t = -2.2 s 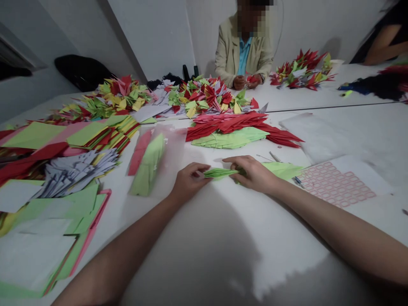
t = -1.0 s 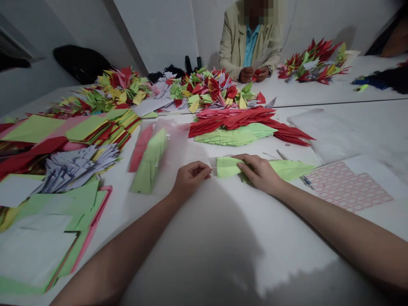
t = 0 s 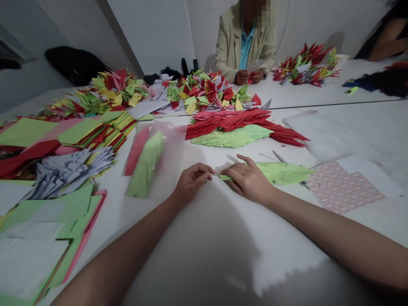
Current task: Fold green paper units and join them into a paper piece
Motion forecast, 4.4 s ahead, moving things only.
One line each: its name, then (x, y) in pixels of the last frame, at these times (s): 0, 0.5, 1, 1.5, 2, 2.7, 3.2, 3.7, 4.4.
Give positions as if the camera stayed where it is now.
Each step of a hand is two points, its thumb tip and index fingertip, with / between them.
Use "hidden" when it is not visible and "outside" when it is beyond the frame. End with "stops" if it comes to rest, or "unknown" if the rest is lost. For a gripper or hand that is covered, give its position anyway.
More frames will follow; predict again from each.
bunch of folded green paper units: (226, 177) (223, 177) (223, 182) (223, 182) (227, 174) (220, 174) (212, 187) stops
thin white string: (215, 175) (210, 173) (205, 171) hidden hidden hidden (215, 175) stops
left hand: (210, 174)/(209, 177) (206, 167)/(206, 165) (215, 176)/(210, 165) (219, 179)/(217, 178) (208, 168)/(207, 172) (209, 170)/(207, 173) (215, 177)/(214, 180) (218, 180)/(215, 183) (213, 175)/(215, 173)
right hand: (228, 180)/(222, 175) (224, 190)/(220, 174) (220, 174)/(212, 171) (224, 168)/(222, 170) (241, 184)/(228, 158) (234, 166)/(224, 158) (219, 178)/(215, 176) (222, 167)/(223, 169) (220, 175)/(220, 177)

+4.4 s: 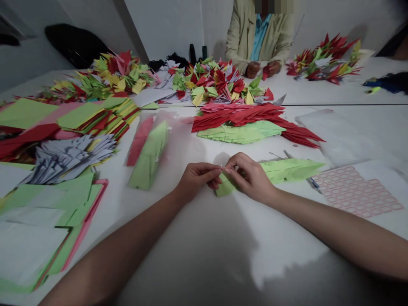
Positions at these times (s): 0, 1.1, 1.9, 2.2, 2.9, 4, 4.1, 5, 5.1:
thin white string: (222, 169) (223, 169) (222, 173) (225, 172) (224, 170) (224, 172) (224, 172) (232, 160) (232, 157)
left hand: (221, 171)/(222, 169) (224, 173)/(221, 175) (223, 171)/(222, 176) (225, 173)/(221, 178) (223, 174)/(222, 173) (222, 172)/(220, 173) (223, 172)/(221, 173) (232, 159)/(229, 160) (234, 158)/(230, 159)
right hand: (229, 171)/(228, 173) (229, 172)/(225, 168) (230, 178)/(221, 172) (230, 176)/(227, 176) (229, 174)/(229, 176) (227, 175)/(229, 173) (227, 175)/(229, 173) (236, 164)/(237, 165) (237, 162)/(238, 163)

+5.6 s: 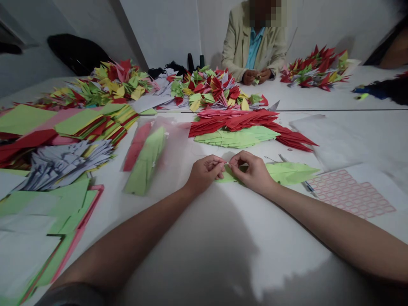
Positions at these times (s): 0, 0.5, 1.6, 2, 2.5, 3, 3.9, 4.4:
bunch of folded green paper units: (229, 176) (229, 176) (229, 176) (229, 176) (229, 176) (229, 176) (225, 174) (229, 160)
left hand: (227, 165)/(225, 166) (225, 167)/(223, 169) (225, 166)/(223, 168) (225, 167)/(223, 169) (225, 166)/(222, 168) (225, 167)/(224, 170) (211, 158)/(207, 148) (208, 166)/(206, 139)
right hand: (232, 167)/(233, 168) (233, 167)/(232, 168) (231, 169)/(232, 170) (232, 169)/(232, 170) (229, 170)/(230, 169) (233, 169)/(233, 170) (226, 186)/(225, 152) (232, 170)/(233, 149)

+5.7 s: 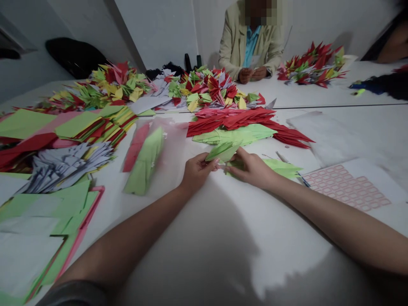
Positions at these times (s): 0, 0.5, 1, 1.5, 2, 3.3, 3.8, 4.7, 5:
bunch of folded green paper units: (223, 152) (220, 153) (219, 166) (226, 170) (227, 166) (226, 164) (225, 164) (223, 172) (222, 172)
thin white string: (222, 167) (234, 148) hidden hidden hidden (227, 164) (226, 161) (226, 166) (226, 167)
left hand: (219, 161)/(218, 162) (219, 162)/(217, 161) (215, 169)/(219, 162) (213, 171)/(224, 161) (221, 168)/(224, 162) (224, 168)/(223, 167) (221, 164)/(221, 159) (222, 169)/(223, 166) (221, 169)/(223, 169)
right hand: (230, 168)/(230, 161) (241, 149)/(238, 149) (231, 172)/(226, 164) (230, 172)/(224, 169) (230, 167)/(226, 164) (234, 164)/(231, 164) (235, 163)/(231, 162) (232, 169)/(230, 167) (232, 170)/(229, 169)

